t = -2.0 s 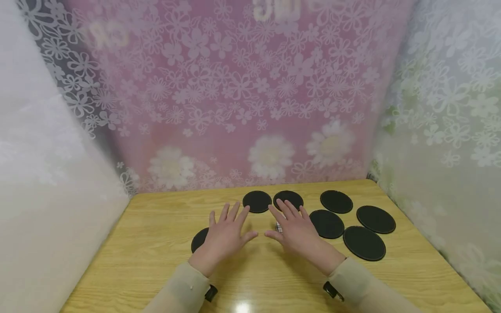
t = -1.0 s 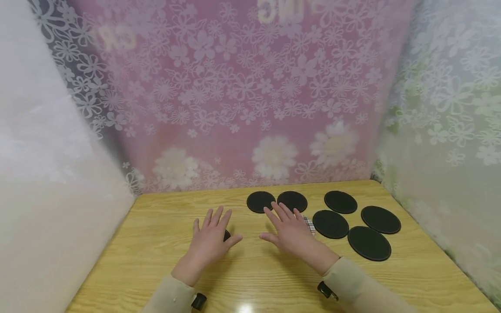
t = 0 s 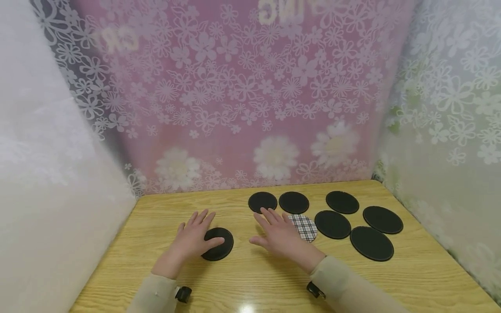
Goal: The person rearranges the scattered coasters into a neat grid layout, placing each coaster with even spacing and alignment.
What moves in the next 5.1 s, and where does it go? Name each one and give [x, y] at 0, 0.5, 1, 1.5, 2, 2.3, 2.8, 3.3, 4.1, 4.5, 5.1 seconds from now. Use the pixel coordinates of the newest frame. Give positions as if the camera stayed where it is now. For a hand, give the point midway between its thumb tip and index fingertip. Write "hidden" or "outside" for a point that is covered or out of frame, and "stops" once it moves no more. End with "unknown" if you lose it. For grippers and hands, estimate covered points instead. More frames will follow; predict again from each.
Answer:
round black coaster: [216, 243] [216, 243] [216, 243] [216, 243] [215, 244] [215, 243] [216, 243] [221, 240] [228, 230] [225, 231] [224, 232]
left hand: [225, 226] [221, 235] [215, 244] [213, 247] [211, 247] [212, 247] [213, 247] [219, 245] [226, 234] [224, 236] unknown

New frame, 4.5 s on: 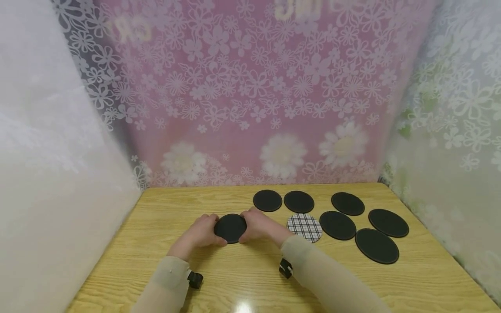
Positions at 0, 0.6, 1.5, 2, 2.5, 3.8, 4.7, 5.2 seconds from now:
right hand: [245, 229] [244, 229] [244, 228] [254, 218] [271, 206] [282, 200] [281, 201] [275, 195]

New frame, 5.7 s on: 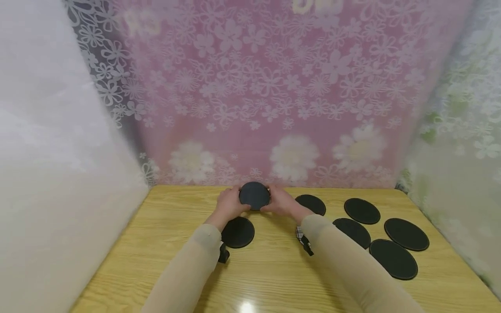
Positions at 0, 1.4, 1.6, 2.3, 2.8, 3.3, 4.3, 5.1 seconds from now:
round black coaster: [254, 196] [239, 203] stops
left hand: [252, 196] [236, 203] [236, 202] [236, 203] [234, 201] [236, 194] [293, 222] [310, 235]
right hand: [267, 197] [256, 202] [256, 203] [256, 203] [257, 202] [276, 201] [326, 232] [327, 237]

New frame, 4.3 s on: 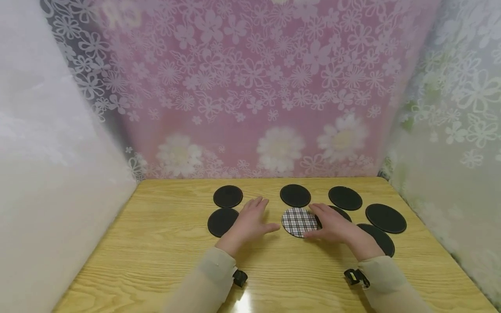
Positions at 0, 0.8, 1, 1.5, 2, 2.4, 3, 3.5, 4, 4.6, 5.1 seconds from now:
round plaid coaster: [300, 222] [301, 223] [301, 223] [300, 223] [300, 222] [299, 221] [298, 218] [279, 213] [260, 213] [257, 216] [258, 219]
left hand: [278, 211] [295, 222] [295, 224] [294, 226] [294, 224] [294, 225] [291, 221] [274, 217] [256, 216] [254, 221] [254, 223]
right hand: [310, 220] [312, 224] [312, 224] [313, 226] [313, 226] [312, 224] [310, 219] [292, 215] [273, 214] [271, 218] [271, 220]

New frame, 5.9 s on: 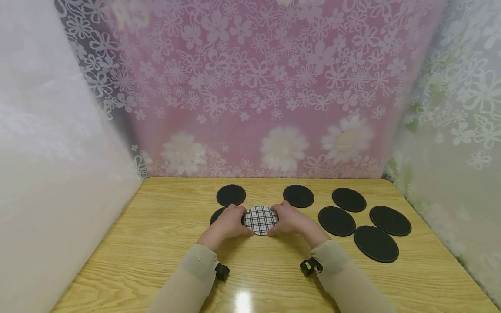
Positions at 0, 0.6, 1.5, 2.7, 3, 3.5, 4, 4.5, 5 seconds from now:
round black coaster: [298, 197] [298, 197] [298, 197] [298, 197] [298, 197] [300, 196] [301, 197] [301, 194] [288, 190]
left hand: [256, 223] [256, 223] [256, 222] [289, 196] [293, 197] [296, 198] [297, 199] [297, 196] [285, 194]
right hand: [274, 221] [274, 221] [280, 212] [314, 197] [312, 199] [314, 201] [316, 202] [315, 198] [302, 194]

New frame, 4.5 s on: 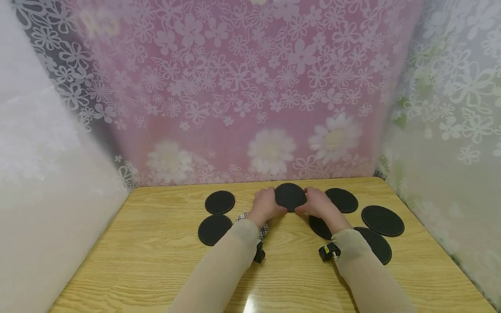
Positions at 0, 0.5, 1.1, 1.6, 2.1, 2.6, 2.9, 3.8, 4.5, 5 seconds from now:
round black coaster: [290, 197] [277, 194] [258, 195] [254, 196] [250, 199] [249, 200] stops
left hand: [286, 199] [273, 198] [255, 198] [250, 199] [245, 200] [244, 201] [244, 201] [264, 203] [287, 212] [304, 215]
right hand: [304, 201] [291, 197] [272, 193] [268, 196] [265, 199] [263, 200] [263, 200] [286, 204] [324, 213] [335, 214]

